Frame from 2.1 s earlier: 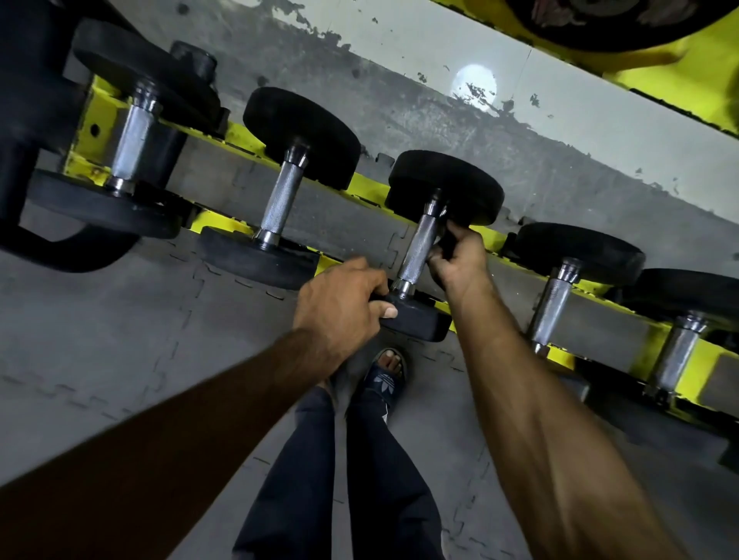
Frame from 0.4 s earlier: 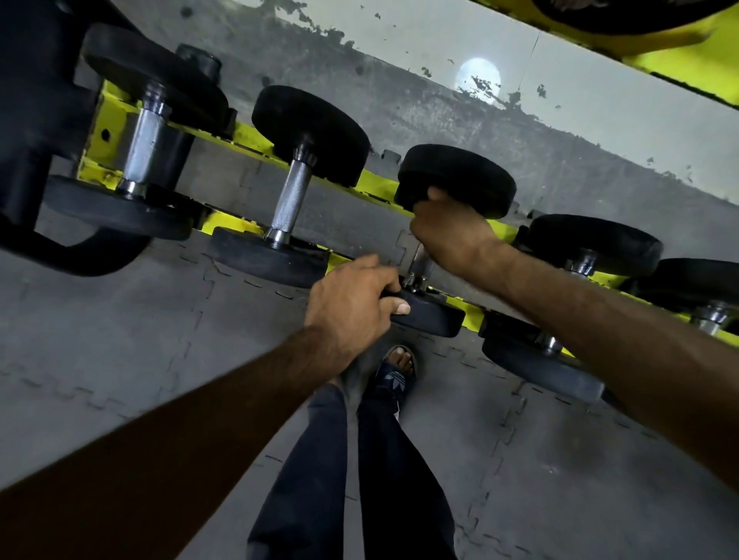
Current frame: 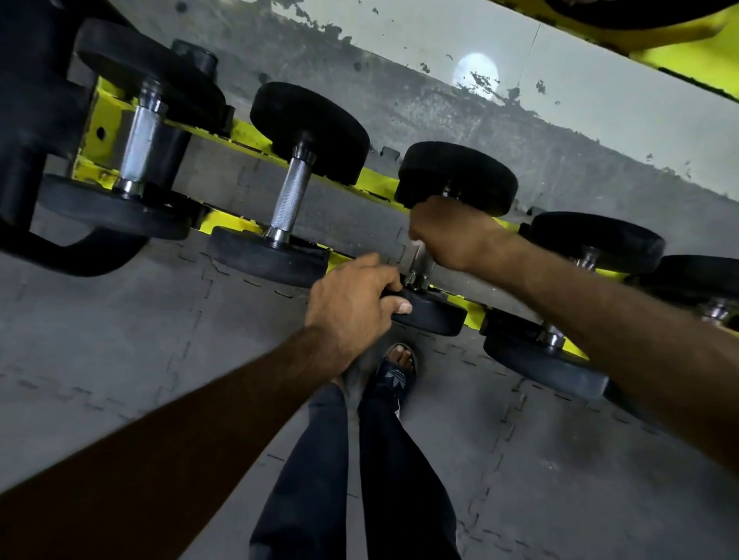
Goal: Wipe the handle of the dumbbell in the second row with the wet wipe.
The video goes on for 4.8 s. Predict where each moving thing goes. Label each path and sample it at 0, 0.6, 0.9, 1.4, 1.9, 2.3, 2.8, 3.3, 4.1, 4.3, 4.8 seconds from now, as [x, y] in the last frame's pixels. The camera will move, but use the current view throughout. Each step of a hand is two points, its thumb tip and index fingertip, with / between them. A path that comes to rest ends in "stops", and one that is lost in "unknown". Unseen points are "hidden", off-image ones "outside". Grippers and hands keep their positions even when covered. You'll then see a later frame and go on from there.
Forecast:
small white wet wipe: [417, 246] [443, 236] [454, 228] [448, 246] [420, 229] [430, 246] [441, 266] [441, 279] [409, 250] [401, 243] [428, 234]
right hand: [435, 237]/[429, 242] [443, 243]/[443, 235] [450, 225]/[453, 220] [438, 253]/[443, 242] [429, 239]/[427, 237] [413, 252]/[407, 254] [437, 281]/[445, 262] [439, 290]/[433, 274] [416, 272]/[408, 269] [418, 236]/[406, 232] [437, 259]/[429, 256]

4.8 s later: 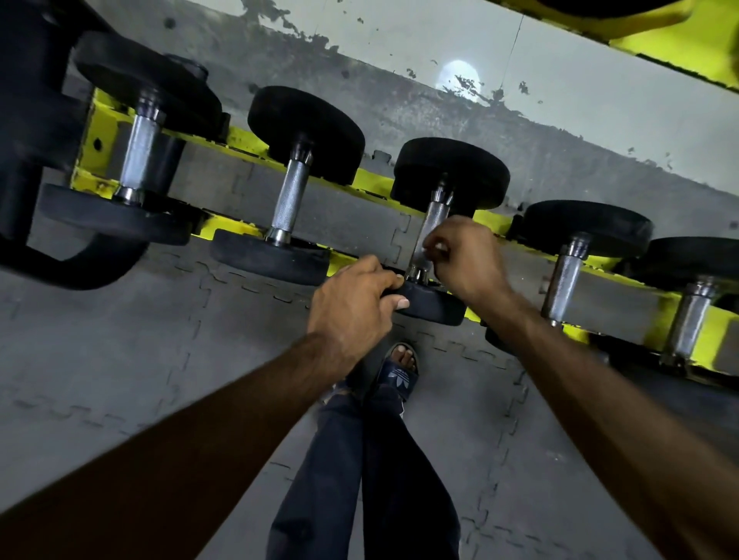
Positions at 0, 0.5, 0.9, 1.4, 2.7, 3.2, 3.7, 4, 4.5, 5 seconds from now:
small white wet wipe: [426, 228] [451, 219] [427, 192] [444, 234] [628, 300] [601, 317] [585, 319] [576, 320] [562, 322] [560, 318]
left hand: [405, 294]/[398, 272] [405, 293]/[399, 275] [405, 293]/[399, 277] [412, 291]/[400, 277] [610, 304]/[610, 294] [587, 339]/[578, 322] [561, 358]/[561, 339] [560, 362]/[559, 341] [556, 361]/[560, 348] [555, 361]/[564, 352]
right hand: [437, 251]/[428, 249] [447, 211]/[449, 205] [429, 220]/[424, 208] [449, 238]/[457, 228] [630, 315]/[631, 300] [602, 320]/[611, 310] [548, 314]/[545, 314] [570, 314]/[571, 317] [572, 322]/[562, 326] [566, 314]/[573, 316]

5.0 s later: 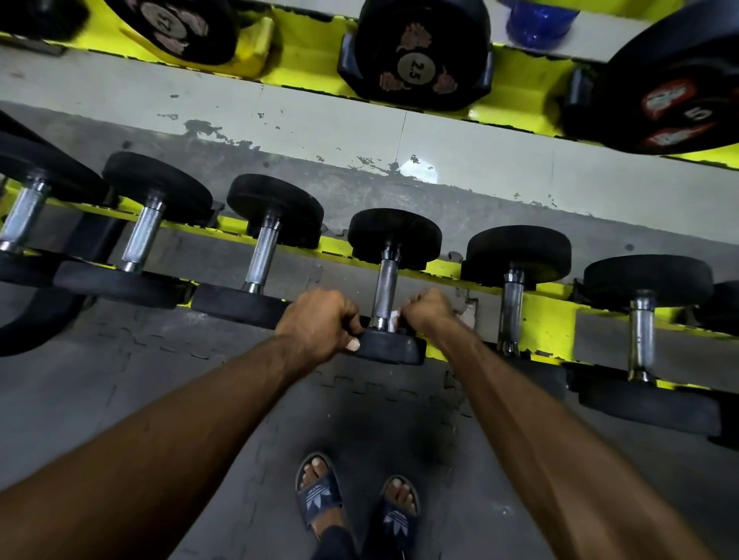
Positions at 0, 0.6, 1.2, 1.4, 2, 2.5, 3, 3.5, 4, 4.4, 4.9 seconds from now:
small white wet wipe: [394, 319] [393, 323] hidden hidden hidden [394, 324] [395, 324] [395, 320] [389, 312] [384, 305] [377, 297]
left hand: [356, 346]/[359, 335] [357, 342]/[359, 331] [352, 343]/[359, 334] [351, 345]/[359, 336] [354, 342]/[355, 339] [347, 346]/[354, 338] [344, 346]/[354, 339] [346, 344]/[355, 336] [339, 345]/[352, 340] [345, 344]/[354, 338] [350, 345]/[356, 338]
right hand: [400, 315]/[403, 315] [400, 328]/[396, 328] [370, 320]/[373, 312] [379, 322]/[380, 318] [370, 321]/[369, 320] [409, 324]/[397, 326] [399, 324]/[383, 321] [399, 328]/[397, 322] [374, 304]/[375, 306] [373, 292]/[373, 290] [383, 302]/[385, 304]

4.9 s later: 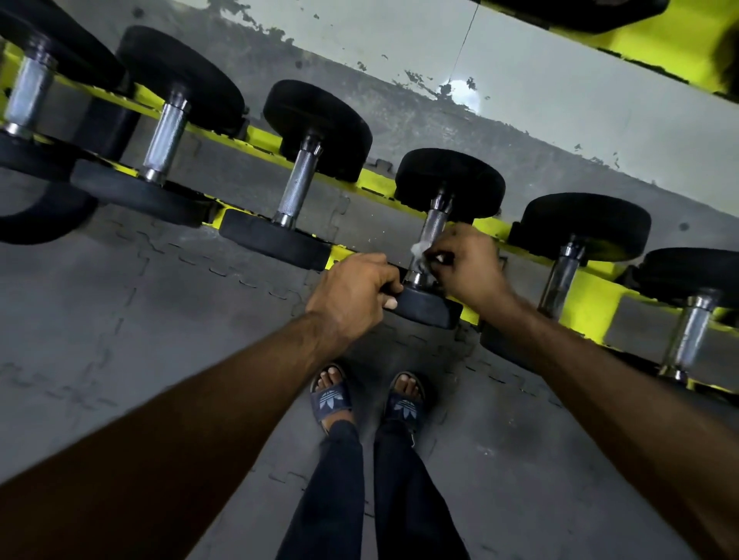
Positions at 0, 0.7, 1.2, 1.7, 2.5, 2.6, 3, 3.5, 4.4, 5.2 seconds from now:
small white wet wipe: [420, 251] [430, 248] [442, 239] [436, 268] [409, 262] [414, 250] [419, 250] [425, 251] [433, 271] [440, 219]
right hand: [425, 257]/[427, 259] [440, 249]/[430, 237] [434, 247]/[440, 247] [433, 275]/[445, 269] [422, 268]/[423, 261] [434, 251]/[425, 246] [419, 228]/[412, 227] [431, 259]/[434, 260] [433, 268]/[428, 262] [444, 230]/[442, 219]

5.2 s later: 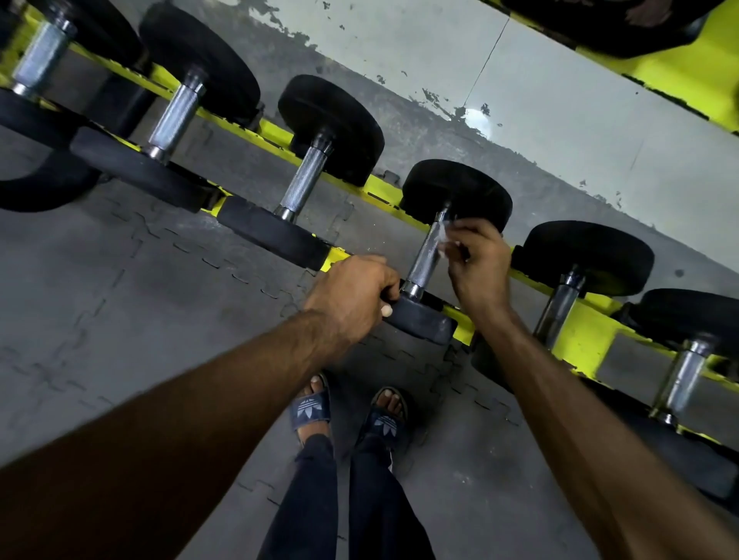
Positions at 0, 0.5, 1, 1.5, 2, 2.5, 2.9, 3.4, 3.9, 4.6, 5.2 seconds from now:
small white wet wipe: [445, 232] [448, 230] [451, 227] [454, 225] [452, 230] [451, 235] [450, 240] [443, 264] [463, 247] [442, 236] [452, 240]
right hand: [447, 243]/[446, 232] [442, 255]/[432, 242] [445, 249]/[447, 236] [453, 229]/[460, 224] [429, 249]/[423, 237] [420, 264]/[415, 263] [441, 245]/[442, 238] [442, 270]/[439, 261] [463, 250]/[469, 245] [436, 237]/[434, 243] [451, 240]/[457, 227]

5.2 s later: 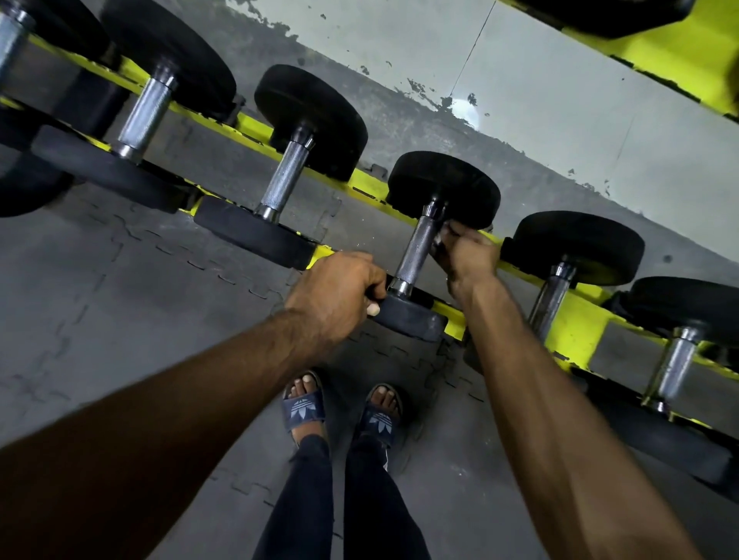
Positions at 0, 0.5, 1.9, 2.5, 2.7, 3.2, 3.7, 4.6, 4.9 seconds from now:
small white wet wipe: [441, 234] [432, 250] [439, 228] [420, 215] [420, 211] [421, 216] [431, 218] [447, 222] [416, 210]
right hand: [440, 235]/[445, 220] [428, 253]/[433, 248] [433, 225]/[440, 223] [442, 234]/[436, 228] [442, 229]/[438, 221] [434, 239]/[426, 220] [437, 249]/[429, 244] [435, 241]/[440, 229] [443, 226]/[437, 220]

